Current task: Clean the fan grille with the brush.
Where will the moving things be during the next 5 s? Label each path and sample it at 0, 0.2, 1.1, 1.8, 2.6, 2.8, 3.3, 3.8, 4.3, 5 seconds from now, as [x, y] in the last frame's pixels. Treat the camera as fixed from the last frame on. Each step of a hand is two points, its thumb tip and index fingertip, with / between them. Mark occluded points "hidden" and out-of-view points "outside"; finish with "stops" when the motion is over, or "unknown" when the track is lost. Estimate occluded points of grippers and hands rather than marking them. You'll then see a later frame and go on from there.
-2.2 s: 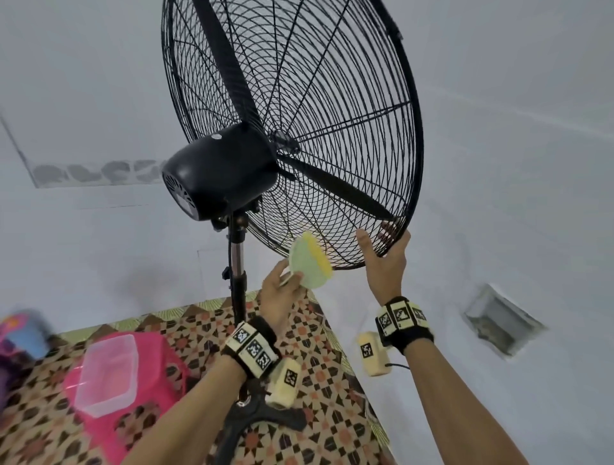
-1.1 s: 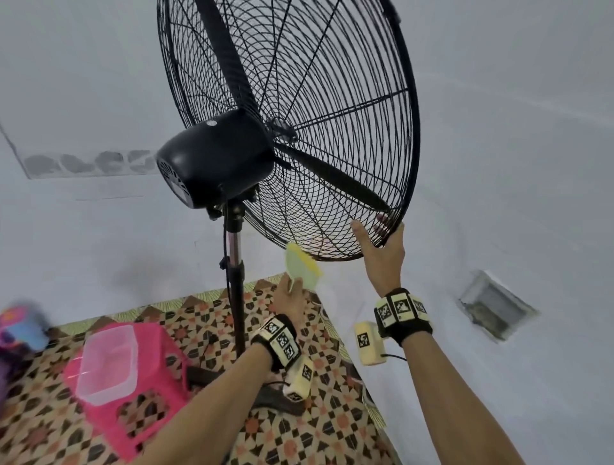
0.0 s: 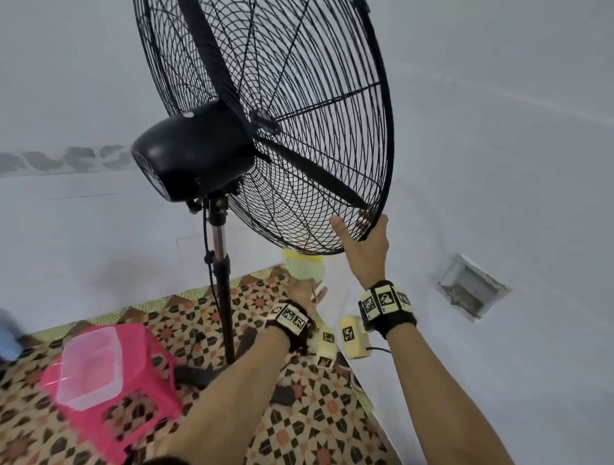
green brush with yellow bristles: [304, 266] [314, 273] [322, 271] [299, 265] [257, 196] [272, 208] [264, 205] [260, 197] [290, 226] [279, 214]
left hand: [311, 281]/[306, 279] [323, 296]/[320, 286] [329, 293]/[325, 284] [308, 284]/[309, 279] [238, 202]/[229, 183] [245, 207]/[244, 188] [242, 210]/[237, 189] [241, 208]/[233, 188] [266, 231]/[259, 210] [260, 224]/[249, 204]

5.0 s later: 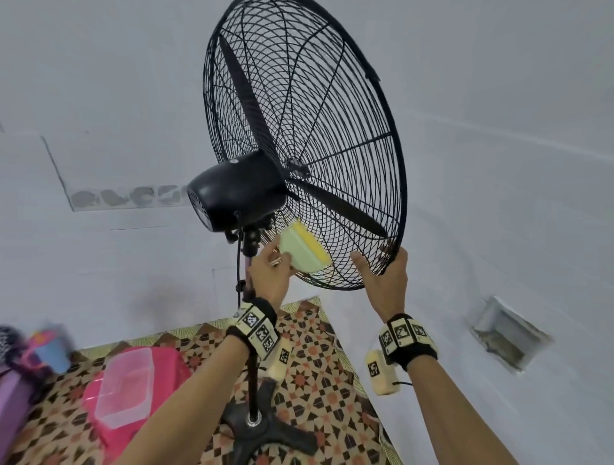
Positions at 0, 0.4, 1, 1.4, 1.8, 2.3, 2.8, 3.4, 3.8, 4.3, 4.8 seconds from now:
green brush with yellow bristles: [303, 247] [306, 255] [336, 296] [332, 287] [325, 277] [365, 305] [354, 305] [335, 297] [331, 286] [287, 226] [290, 230]
left hand: [286, 256]/[278, 238] [288, 263]/[280, 245] [316, 299]/[311, 279] [315, 295]/[309, 275] [312, 292]/[300, 275] [366, 312]/[367, 304] [350, 310]/[349, 303] [330, 302]/[328, 295] [321, 288]/[316, 282] [271, 233]/[263, 217] [270, 234]/[268, 222]

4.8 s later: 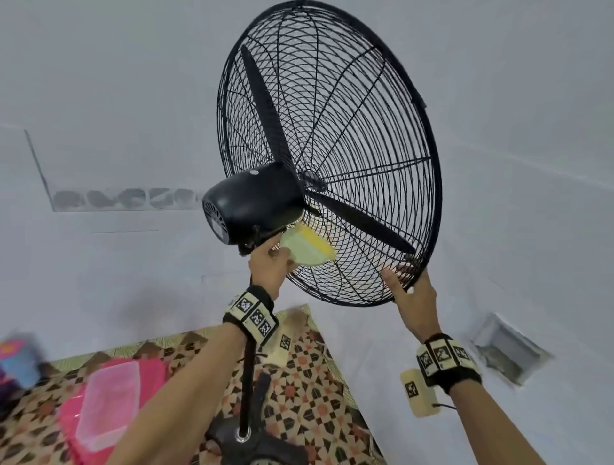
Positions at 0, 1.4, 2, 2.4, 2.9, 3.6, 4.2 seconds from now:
green brush with yellow bristles: [306, 245] [309, 245] [316, 248] [315, 250] [318, 239] [329, 264] [334, 263]
left hand: [286, 249]/[282, 235] [290, 245]/[283, 228] [297, 253]/[287, 237] [295, 252]/[285, 236] [299, 249]/[287, 234] [308, 270]/[299, 253] [313, 274]/[301, 256]
right hand: [387, 271]/[400, 258] [398, 225]/[428, 209] [396, 225]/[426, 215] [398, 229]/[428, 218] stops

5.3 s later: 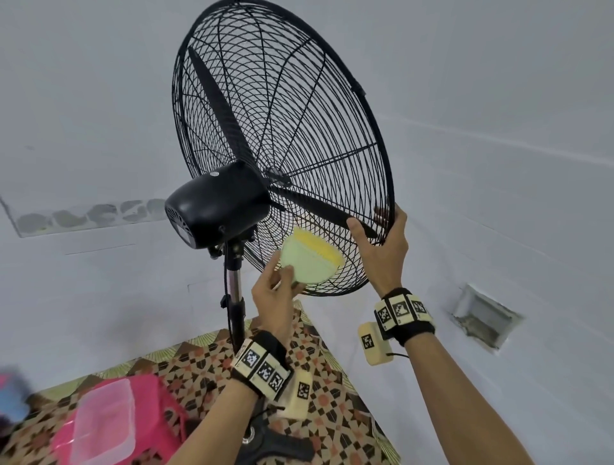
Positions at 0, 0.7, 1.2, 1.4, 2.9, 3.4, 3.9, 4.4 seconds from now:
green brush with yellow bristles: [310, 257] [307, 282] [318, 262] [317, 275] [331, 264] [330, 292] [330, 307] [333, 304]
left hand: [289, 271]/[277, 254] [289, 290]/[278, 272] [295, 276]/[284, 258] [297, 284]/[287, 266] [308, 277]/[292, 260] [328, 305]/[322, 299] [334, 312]/[331, 301] [334, 309]/[332, 299]
right hand: [353, 218]/[387, 203] [354, 220]/[388, 204] [352, 219]/[386, 205] [354, 219]/[387, 206] [369, 219]/[387, 205] [366, 220]/[383, 207] [383, 220]/[381, 217] [385, 220]/[383, 216]

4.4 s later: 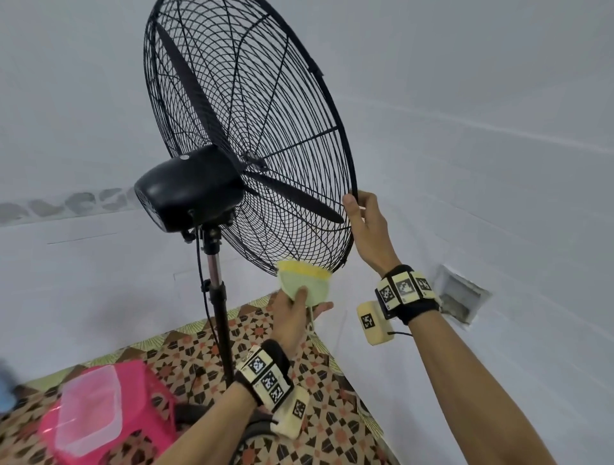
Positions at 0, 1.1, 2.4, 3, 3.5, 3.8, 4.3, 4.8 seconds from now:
green brush with yellow bristles: [304, 282] [326, 256] [317, 277] [235, 207] [248, 202] [256, 211] [256, 205] [259, 200]
left hand: [304, 287]/[304, 278] [330, 269]/[333, 257] [320, 287]/[321, 279] [232, 221]/[211, 208] [222, 203]/[226, 198] [230, 209]/[234, 203] [232, 204]/[228, 200] [245, 194]/[239, 201]

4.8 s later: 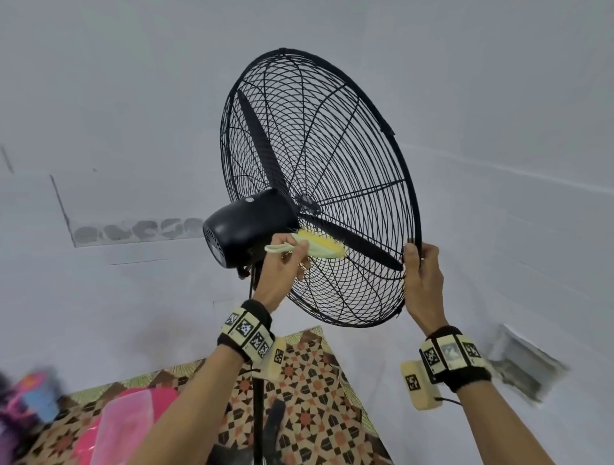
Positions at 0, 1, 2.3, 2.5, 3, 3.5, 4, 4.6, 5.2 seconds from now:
green brush with yellow bristles: [316, 246] [318, 250] [330, 260] [311, 255] [321, 263] [333, 283] [401, 302] [374, 292] [386, 291]
black pedestal fan: [303, 205] [302, 206] [307, 207] [307, 207] [307, 208] [313, 209] [330, 214] [349, 218] [346, 216]
left hand: [303, 241]/[296, 246] [300, 253]/[299, 254] [318, 260]/[312, 267] [308, 260]/[302, 267] [314, 266]/[307, 275] [329, 292]/[321, 299] [400, 309]/[389, 317] [383, 295]/[370, 308] [378, 292]/[368, 303]
right hand: [412, 246]/[410, 249] [409, 247]/[407, 249] [411, 252]/[409, 250] [411, 250]/[408, 249] [411, 252]/[410, 250] [410, 257]/[409, 255] [421, 253]/[409, 255] stops

